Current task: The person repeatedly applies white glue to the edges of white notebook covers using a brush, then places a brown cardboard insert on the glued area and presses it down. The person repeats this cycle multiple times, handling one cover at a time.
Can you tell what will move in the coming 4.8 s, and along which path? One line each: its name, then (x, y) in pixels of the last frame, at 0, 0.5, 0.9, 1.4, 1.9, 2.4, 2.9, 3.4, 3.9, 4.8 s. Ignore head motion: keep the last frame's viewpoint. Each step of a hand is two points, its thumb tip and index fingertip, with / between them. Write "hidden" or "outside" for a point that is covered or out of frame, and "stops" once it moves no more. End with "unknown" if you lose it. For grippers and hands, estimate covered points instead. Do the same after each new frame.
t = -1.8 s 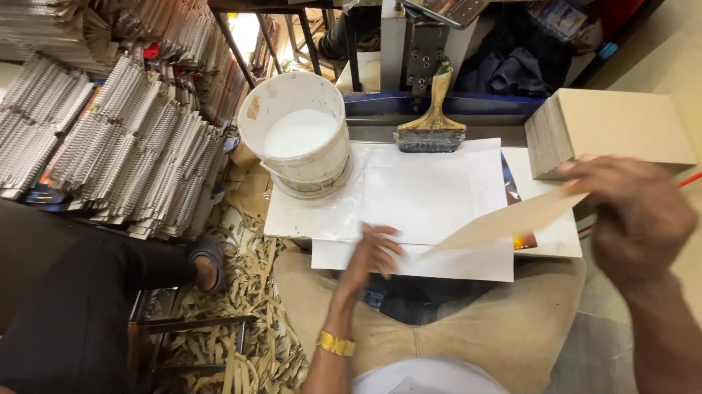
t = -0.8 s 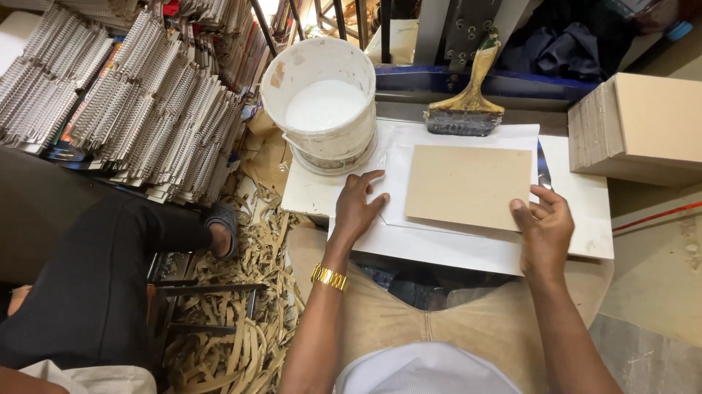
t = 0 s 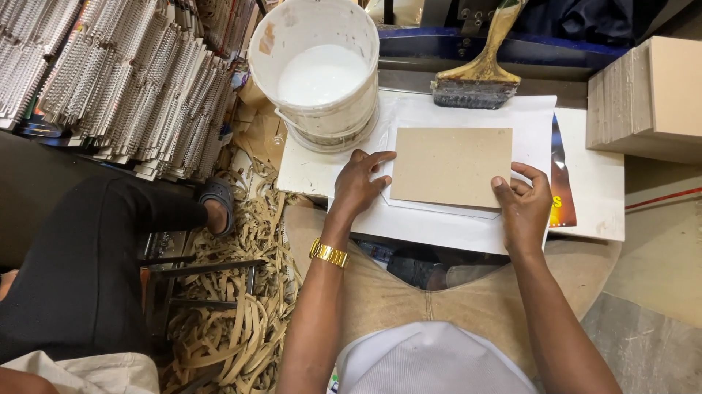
right hand: (501, 178)/(519, 168) (503, 178)/(521, 166) (501, 178)/(514, 166) (505, 193)/(505, 171) stops

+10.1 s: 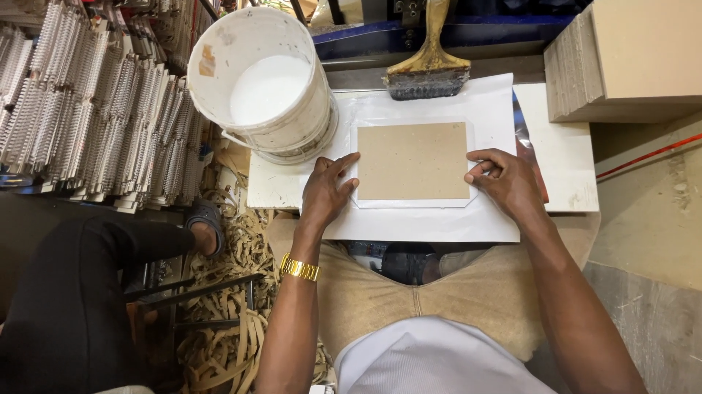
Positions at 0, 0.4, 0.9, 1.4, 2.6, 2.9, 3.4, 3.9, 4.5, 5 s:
brown cardboard insert: (412, 161) (413, 162) (413, 163) (412, 163) (412, 163) (413, 165) (412, 164) hidden hidden (46, 204)
notebook cover with blue tree print and white back: (412, 162) (412, 162) (412, 162) (412, 162) (412, 162) (414, 165) (412, 164) (556, 98) (453, 202) (51, 200)
left hand: (356, 182)/(357, 156) (356, 183)/(358, 157) (356, 183)/(357, 158) (389, 176)/(389, 161) (379, 195)/(386, 176) (381, 236)/(395, 225) (392, 230)/(400, 218) (393, 214)/(393, 210) (416, 239)/(413, 233) (103, 286)/(71, 287)
right hand: (471, 180)/(470, 158) (469, 180)/(469, 157) (470, 180)/(469, 158) (437, 173)/(428, 158) (402, 209)/(399, 190) (402, 204)/(400, 194) (399, 203)/(400, 198) (608, 122)/(614, 121) (517, 201)/(509, 159) (539, 191)/(527, 186)

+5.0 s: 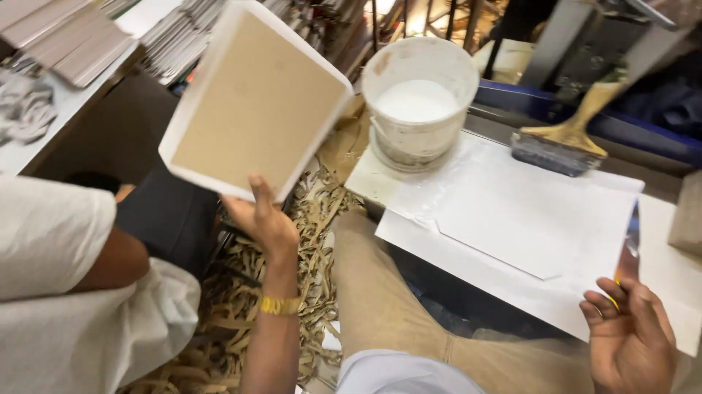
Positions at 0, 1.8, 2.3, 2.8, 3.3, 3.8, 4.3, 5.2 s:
wide wooden glue brush with dark bristles: (568, 135) (568, 135) (568, 135) (568, 135) (568, 135) (588, 134) (567, 127) (556, 114)
wide glue-crusted brush with green-tipped handle: hidden hidden hidden hidden (641, 305) (649, 371) (643, 362) (623, 349)
left hand: (254, 178)/(222, 171) (355, 151)/(358, 149) (360, 151)/(365, 152) (358, 150)/(363, 154) (455, 173)/(460, 166) (619, 124)/(594, 120) (590, 118)/(570, 118) (593, 89)/(559, 93)
right hand: (640, 293)/(627, 284) outside unknown

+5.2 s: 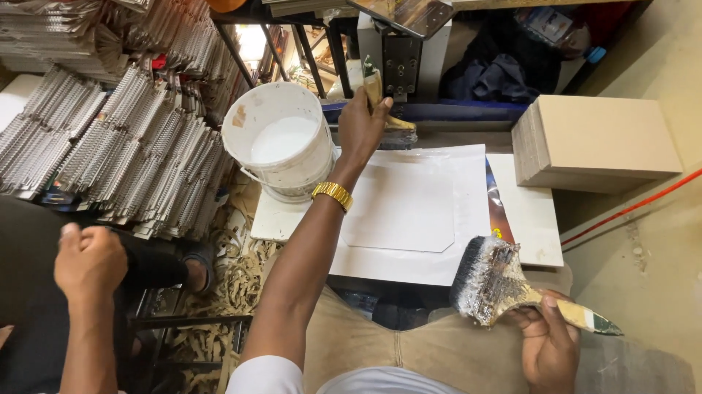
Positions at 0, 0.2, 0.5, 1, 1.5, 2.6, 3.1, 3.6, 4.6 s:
wide glue-crusted brush with green-tipped handle: (508, 287) (512, 289) (516, 290) (512, 289) (485, 263) (482, 263) (400, 163) (270, 121) (314, 118)
left hand: (394, 94)/(379, 103) (394, 100)/(376, 109) (395, 104)/(375, 116) (397, 105)/(377, 113) (351, 188)/(352, 180) (314, 213)/(317, 209) (307, 203)/(318, 206) (312, 203)/(319, 216) (305, 207)/(315, 221)
right hand: (549, 301)/(545, 295) (551, 303)/(546, 297) (555, 303)/(550, 298) (552, 303)/(548, 299) (527, 279)/(518, 265) (503, 269)/(480, 255) (421, 170)/(416, 150) (261, 122)/(265, 113) (309, 96)/(321, 93)

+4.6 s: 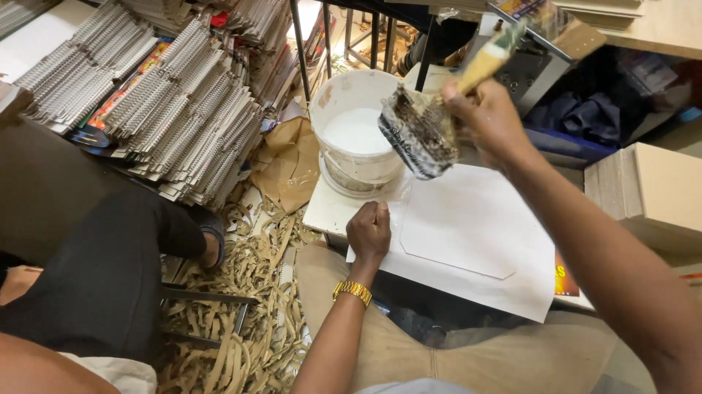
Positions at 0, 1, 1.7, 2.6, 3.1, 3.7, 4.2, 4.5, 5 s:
wide glue-crusted brush with green-tipped handle: (435, 117) (453, 180) (502, 229) (430, 272) (429, 271) (444, 198) (503, 192) (524, 205) (522, 250)
left hand: (380, 205)/(383, 221) (405, 212)/(394, 213) (410, 227)/(398, 219) (394, 202)/(400, 209) (362, 197)/(380, 209) (371, 196)/(381, 212) (376, 198)/(382, 214) (378, 196)/(384, 214) (381, 196)/(386, 214)
right hand: (445, 93)/(446, 92) (448, 180)/(458, 169) (505, 224)/(521, 223) (439, 275)/(431, 265) (435, 277)/(428, 272) (441, 198)/(447, 180) (498, 190)/(514, 181) (526, 203)/(543, 198) (519, 262)/(530, 255)

